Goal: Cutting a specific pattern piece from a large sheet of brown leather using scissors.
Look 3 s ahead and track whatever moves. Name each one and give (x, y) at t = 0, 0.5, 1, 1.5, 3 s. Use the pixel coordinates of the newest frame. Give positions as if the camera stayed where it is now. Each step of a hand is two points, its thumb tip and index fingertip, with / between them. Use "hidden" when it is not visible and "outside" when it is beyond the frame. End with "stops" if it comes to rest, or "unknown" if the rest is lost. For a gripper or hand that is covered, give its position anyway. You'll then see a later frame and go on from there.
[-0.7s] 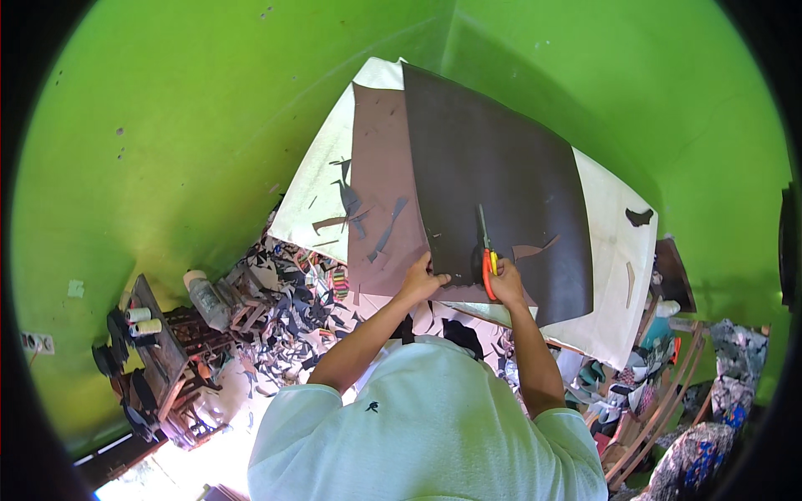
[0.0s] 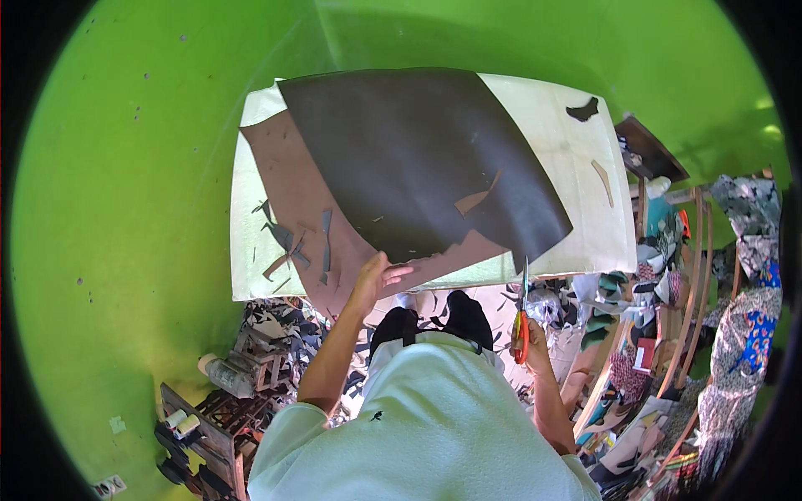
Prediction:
scissors with orange and yellow handles: (521, 316) (536, 314) (560, 310) (541, 312) (530, 291)
left hand: (385, 257)/(397, 253) (479, 284)/(476, 266) (509, 263)/(495, 256) (509, 260)/(508, 266) (520, 263)/(518, 270)
right hand: (512, 342)/(517, 328) (530, 332)/(531, 325) (556, 326)/(557, 321) (548, 319)/(531, 320) (536, 297)/(519, 297)

